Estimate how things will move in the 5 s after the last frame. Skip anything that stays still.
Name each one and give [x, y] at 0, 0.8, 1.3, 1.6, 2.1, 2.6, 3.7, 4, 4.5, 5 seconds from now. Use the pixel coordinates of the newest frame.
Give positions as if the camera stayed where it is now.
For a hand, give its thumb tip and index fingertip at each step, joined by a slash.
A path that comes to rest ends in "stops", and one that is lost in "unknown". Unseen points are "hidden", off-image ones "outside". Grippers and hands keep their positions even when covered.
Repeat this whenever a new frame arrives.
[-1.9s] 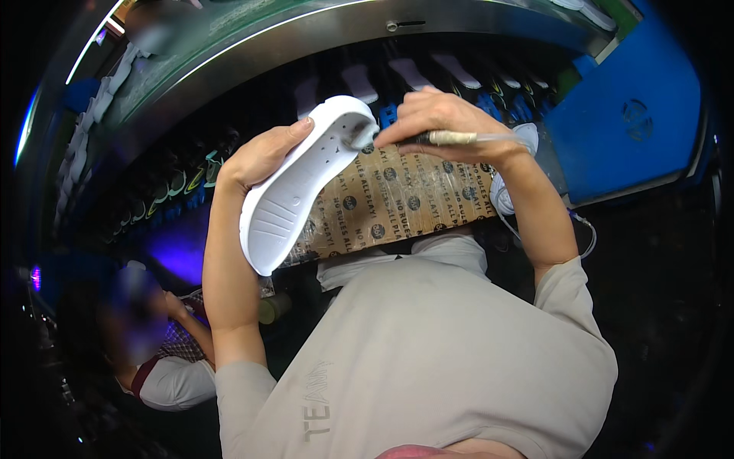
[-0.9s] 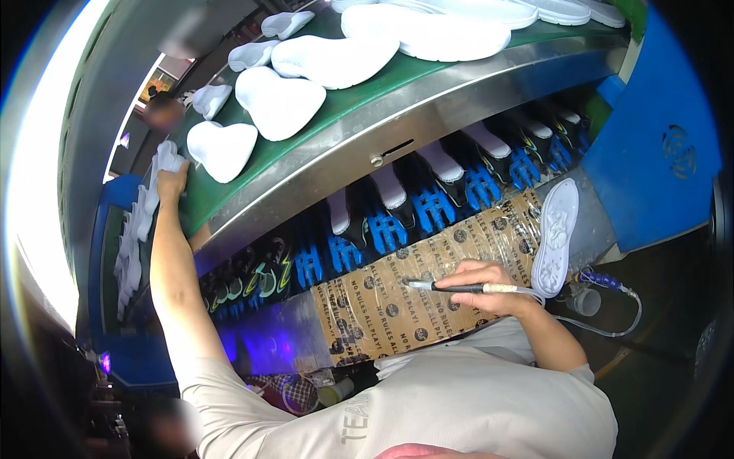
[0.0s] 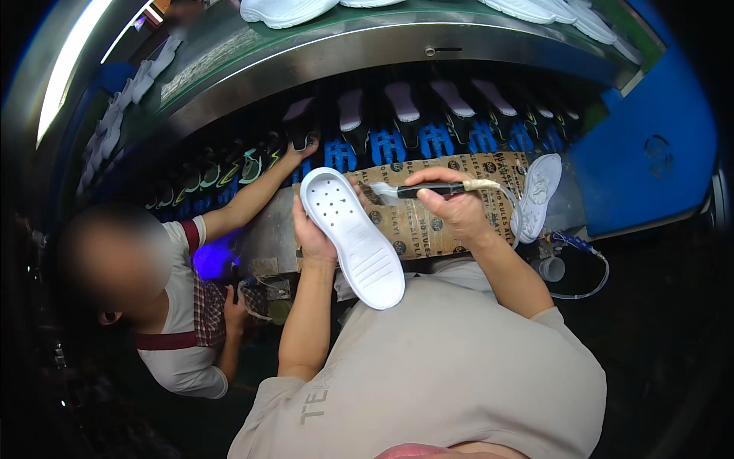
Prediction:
glue brush with hose: [434, 188] [365, 204] [373, 256] [387, 256] [403, 250] [415, 221] [450, 208] [458, 220] [447, 211] [459, 175]
white shoe sole: [351, 236] [342, 212] [309, 186] [304, 171] [366, 183] [342, 201] [201, 3] [304, 6] stops
white shoe sole: hidden hidden hidden hidden hidden hidden [130, 90] [169, 54] [163, 69] [237, 184]
left hand: [295, 194]/[338, 173] [303, 186]/[332, 163] [261, 163]/[303, 141] [248, 149]/[307, 126] [366, 133]/[377, 146] [354, 149]/[364, 162] outside [180, 66]/[153, 70] [168, 85]/[146, 97] [177, 201]/[190, 173]
right hand: [418, 195]/[407, 183] [350, 217]/[342, 206] [360, 278]/[344, 268] [373, 284]/[353, 269] [391, 267]/[368, 257] [403, 243]/[380, 234] [435, 222]/[423, 206] [447, 233]/[436, 216] [436, 223]/[425, 205] [457, 181]/[448, 165]

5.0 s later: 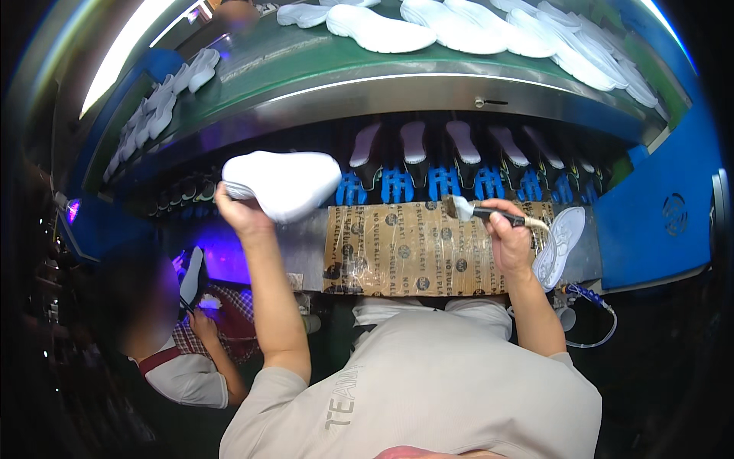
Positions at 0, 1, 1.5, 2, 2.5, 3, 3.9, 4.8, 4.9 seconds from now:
glue brush with hose: [493, 213] [396, 250] [393, 282] [408, 282] [418, 263] [438, 244] [403, 244] [460, 239] [460, 239]
white shoe sole: [281, 184] [376, 252] [345, 221] [351, 191] [377, 214] [355, 226] [364, 218] [260, 48] [254, 36]
left hand: [221, 182]/[240, 159] [340, 219]/[372, 202] [306, 190]/[349, 173] [311, 142]/[375, 143] [397, 159]/[398, 179] [379, 172]/[381, 189] [354, 166]/[390, 180] [230, 84]/[287, 62] [233, 71]/[284, 55]
right hand: [491, 218]/[485, 203] [384, 267]/[371, 255] [381, 303]/[368, 291] [393, 303]/[376, 292] [408, 280]/[389, 266] [425, 262]/[406, 250] [394, 250]/[386, 232] [451, 241]/[452, 229] [451, 241]/[451, 229]

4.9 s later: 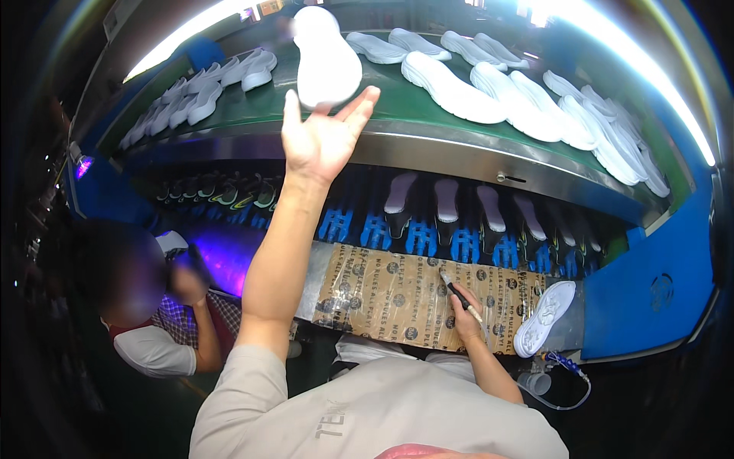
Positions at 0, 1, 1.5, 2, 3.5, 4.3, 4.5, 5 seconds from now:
glue brush with hose: [461, 297] [453, 307] [452, 297] [478, 284] [407, 314] [417, 316] [425, 306] [442, 294]
white shoe sole: [326, 60] [357, 44] stops
white shoe sole: hidden [267, 67] [298, 83] [380, 320] [365, 246] [376, 279] [369, 281] [353, 282]
left hand: [303, 91]/[351, 90] [290, 63]/[265, 51] [274, 103]/[247, 98] [348, 261]/[385, 257] [333, 194]/[390, 201] [414, 227]/[417, 246] [408, 230]/[408, 248] [388, 230]/[387, 250]
right hand: [453, 297]/[455, 286] [444, 308]/[447, 294] [445, 300]/[447, 286] [473, 284]/[470, 276] [389, 339]/[378, 324] [404, 333]/[389, 320] [409, 327]/[396, 313] [424, 311]/[410, 296]

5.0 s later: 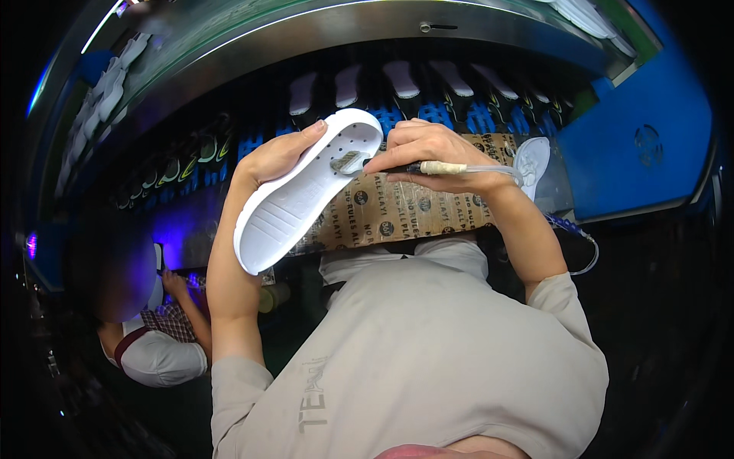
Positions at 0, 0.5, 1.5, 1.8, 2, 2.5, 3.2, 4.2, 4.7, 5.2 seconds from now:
glue brush with hose: [404, 168] [400, 154] [431, 172] [431, 172] [425, 172] [425, 174] [388, 164] [341, 211] [365, 231] [371, 214]
white shoe sole: [306, 189] [301, 187] [275, 141] outside outside stops
white shoe sole: hidden hidden [94, 96] [94, 96] [94, 96] [112, 97] [331, 221] [297, 180] [268, 150] [324, 165]
left hand: [324, 120]/[333, 144] [306, 124]/[330, 138] [245, 174]/[303, 132] [175, 10]/outside [168, 25]/[154, 29] [122, 119]/[104, 130] [285, 197]/[332, 184] [255, 156]/[299, 131] [231, 108]/[297, 92] [346, 100]/[357, 122]
right hand: [390, 193]/[368, 180] [380, 175]/[367, 158] [424, 173]/[422, 163] [423, 176]/[422, 167] [423, 177]/[421, 168] [419, 177]/[417, 166] [377, 170]/[369, 163] [331, 233]/[312, 223] [349, 253]/[329, 239] [362, 232]/[339, 221]

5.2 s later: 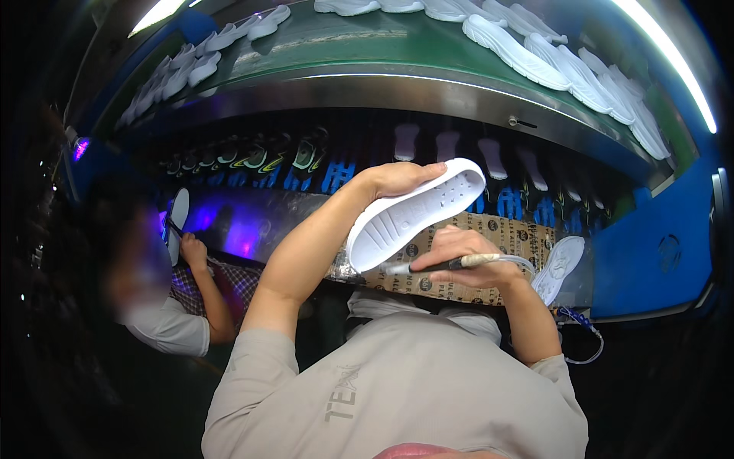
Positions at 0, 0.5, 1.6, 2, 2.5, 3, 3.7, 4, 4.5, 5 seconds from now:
glue brush with hose: [442, 265] [463, 252] [502, 239] [491, 252] [495, 240] [461, 231] [410, 253] [423, 259] [433, 272] [448, 258]
white shoe sole: [413, 213] [403, 222] [457, 35] stops
white shoe sole: hidden hidden hidden [203, 66] [221, 74] [387, 269] [385, 232] [369, 206] [395, 183] [404, 215]
left hand: [446, 167]/[443, 187] [435, 174]/[427, 191] [305, 16]/[300, 14] [218, 73]/[195, 70] [189, 121]/[184, 119] [357, 223]/[397, 223] [352, 192]/[390, 185] [333, 164]/[383, 160] [382, 121]/[428, 147] [443, 158]/[433, 181]
right hand: [428, 277]/[415, 263] [447, 263]/[436, 248] [486, 247]/[482, 228] [481, 261]/[477, 245] [484, 243]/[481, 230] [447, 233]/[441, 222] [394, 259]/[385, 244] [399, 279]/[388, 264] [412, 289]/[398, 275] [429, 272]/[414, 258]

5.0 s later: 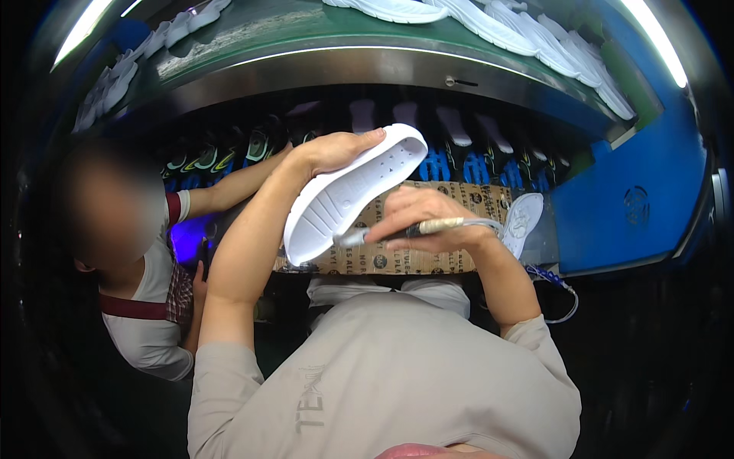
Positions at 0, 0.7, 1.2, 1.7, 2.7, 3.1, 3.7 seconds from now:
glue brush with hose: [401, 232] [424, 201] [458, 167] [423, 210] [425, 210] [428, 193] [355, 192]
white shoe sole: [353, 193] [331, 193] [308, 85] [336, 9] [336, 9] [336, 9] hidden
white shoe sole: hidden hidden hidden hidden [218, 57] [330, 242] [335, 225]
left hand: [386, 131]/[380, 154] [359, 137]/[353, 157] [291, 31]/[328, 37] [265, 24]/[258, 11] [179, 90]/[171, 85] [285, 198]/[320, 181] [298, 193]/[333, 177]
right hand: [384, 248]/[366, 236] [407, 215]/[390, 200] [442, 179]/[437, 160] [415, 213]/[413, 198] [418, 212]/[416, 204] [420, 195]/[417, 184] [341, 206]/[331, 195]

